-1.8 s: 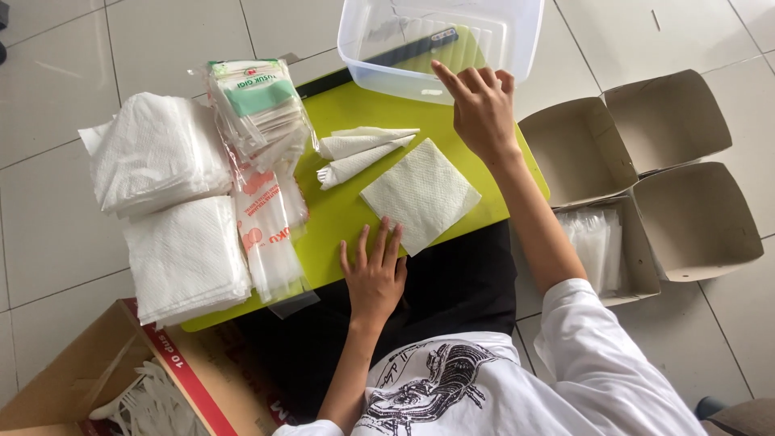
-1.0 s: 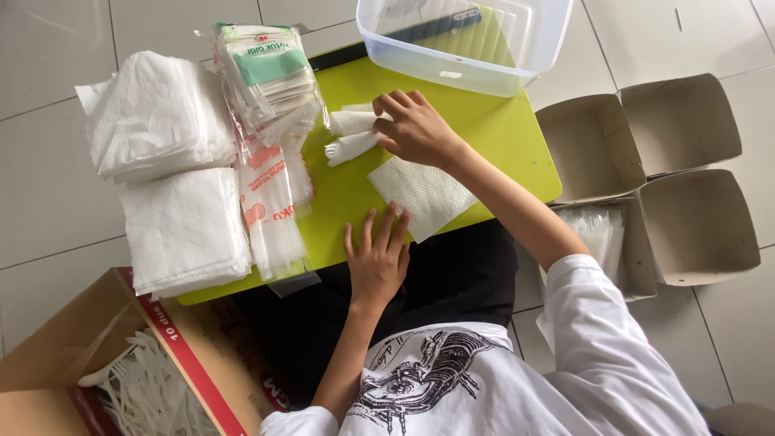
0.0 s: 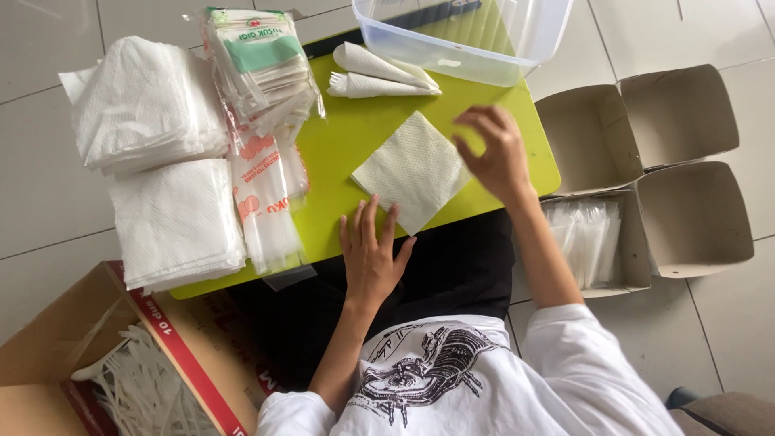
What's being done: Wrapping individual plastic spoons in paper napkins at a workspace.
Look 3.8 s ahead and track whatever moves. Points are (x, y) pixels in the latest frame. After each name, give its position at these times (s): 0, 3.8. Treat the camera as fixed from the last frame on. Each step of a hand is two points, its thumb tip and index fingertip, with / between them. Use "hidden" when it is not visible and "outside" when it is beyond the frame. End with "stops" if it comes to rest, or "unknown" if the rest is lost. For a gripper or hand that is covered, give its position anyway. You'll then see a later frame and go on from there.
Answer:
left hand: (414, 238)/(396, 206) (147, 400)/(135, 405)

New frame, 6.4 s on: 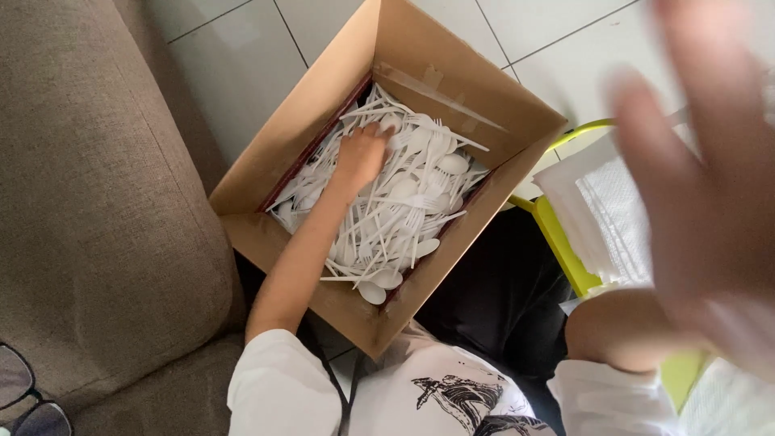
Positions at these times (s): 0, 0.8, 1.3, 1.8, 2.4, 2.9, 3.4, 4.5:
white plastic fork: hidden hidden (363, 80) (385, 81) (365, 125) (376, 48) (385, 82) (537, 173)
white plastic spoon: hidden hidden hidden hidden hidden (401, 88) (400, 117) (543, 177)
white plastic fork: hidden hidden hidden (394, 98) (368, 122) (371, 91) (386, 118) (383, 90)
left hand: (382, 150)/(391, 127) (368, 135)/(371, 126) (361, 98)/(354, 83) (393, 103)/(393, 102) (356, 129)/(341, 125) (370, 89)/(378, 75) (398, 105)/(398, 100) (537, 123)/(561, 163)
right hand: (597, 341)/(638, 87) (437, 119)/(428, 93) (448, 122)/(433, 109) (407, 105)/(392, 81) (420, 141)/(412, 139) (404, 104)/(394, 95) (388, 127)/(388, 127) (589, 205)/(593, 195)

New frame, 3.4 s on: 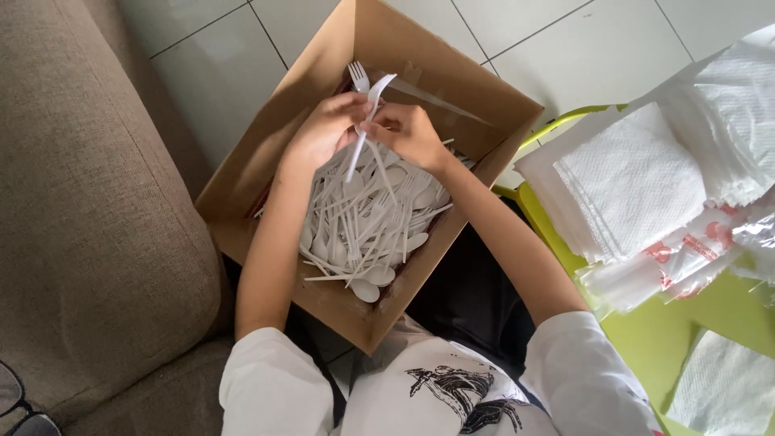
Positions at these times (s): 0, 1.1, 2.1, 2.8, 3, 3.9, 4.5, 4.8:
white plastic fork: (361, 85) (511, 163) outside (727, 420) (731, 425) (723, 428) hidden hidden
white plastic spoon: (378, 119) (517, 167) outside (733, 426) (736, 430) (726, 433) hidden hidden
white plastic fork: (367, 121) (362, 95) stops
left hand: (376, 107)/(376, 102) (503, 114)/(535, 152) (661, 428)/(690, 412) (697, 393)/(706, 400) (703, 399)/(712, 405) (693, 398)/(700, 405) (688, 390)/(741, 422) (670, 386)/(701, 404)
right hand: (367, 129)/(367, 129) (563, 191)/(566, 181) outside outside outside outside outside (769, 427)/outside

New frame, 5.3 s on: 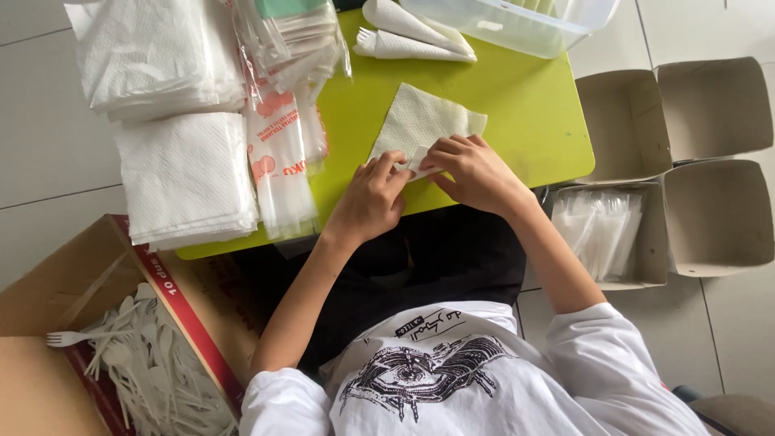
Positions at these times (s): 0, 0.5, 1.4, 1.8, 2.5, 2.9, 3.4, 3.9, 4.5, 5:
white paper napkin: (421, 133) (419, 140) (424, 139) (422, 146) (423, 141) (424, 141) (420, 148) (417, 145) (419, 147) (420, 154)
left hand: (394, 193)/(411, 176) (376, 189)/(375, 174) (375, 182)/(375, 164) (388, 175)/(378, 147) (376, 158)/(384, 147) (377, 167)/(382, 141) (390, 181)/(380, 158) (381, 156)/(368, 150) (381, 160)/(376, 156) (374, 162)/(377, 151)
right hand: (434, 181)/(430, 168) (439, 175)/(430, 168) (441, 165)/(437, 157) (451, 159)/(444, 151) (464, 151)/(458, 141) (467, 151)/(459, 139) (469, 150)/(464, 134) (470, 148)/(463, 129) (470, 145)/(462, 127) (475, 138)/(468, 132)

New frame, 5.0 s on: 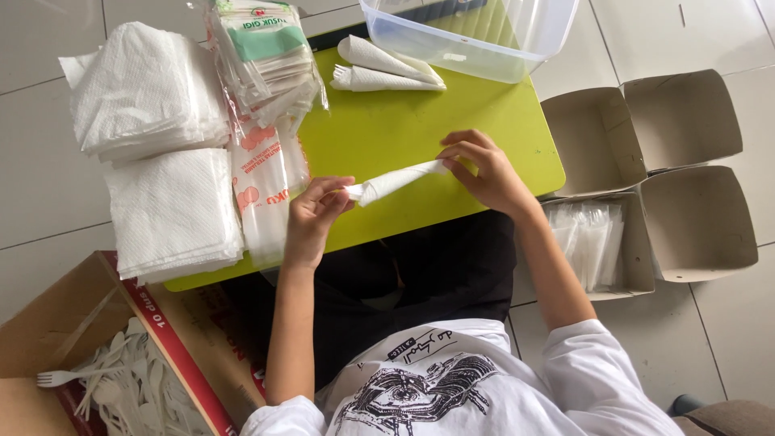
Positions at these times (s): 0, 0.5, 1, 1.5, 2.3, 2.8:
white paper napkin: (395, 180) (380, 177) (391, 166) (390, 126) (381, 100) (381, 100)
white plastic fork: (356, 191) (355, 179) (354, 168) (353, 123) (344, 103) hidden
left hand: (349, 191)/(352, 180) (331, 185)/(322, 171) (348, 169)/(343, 167) (364, 148)/(353, 130) (364, 157)/(367, 148) (149, 275)/(153, 259)
right hand: (446, 163)/(439, 158) (440, 175)/(433, 167) (440, 164)/(442, 159) (438, 126)/(444, 127) (454, 105)/(453, 102) (274, 211)/(286, 226)

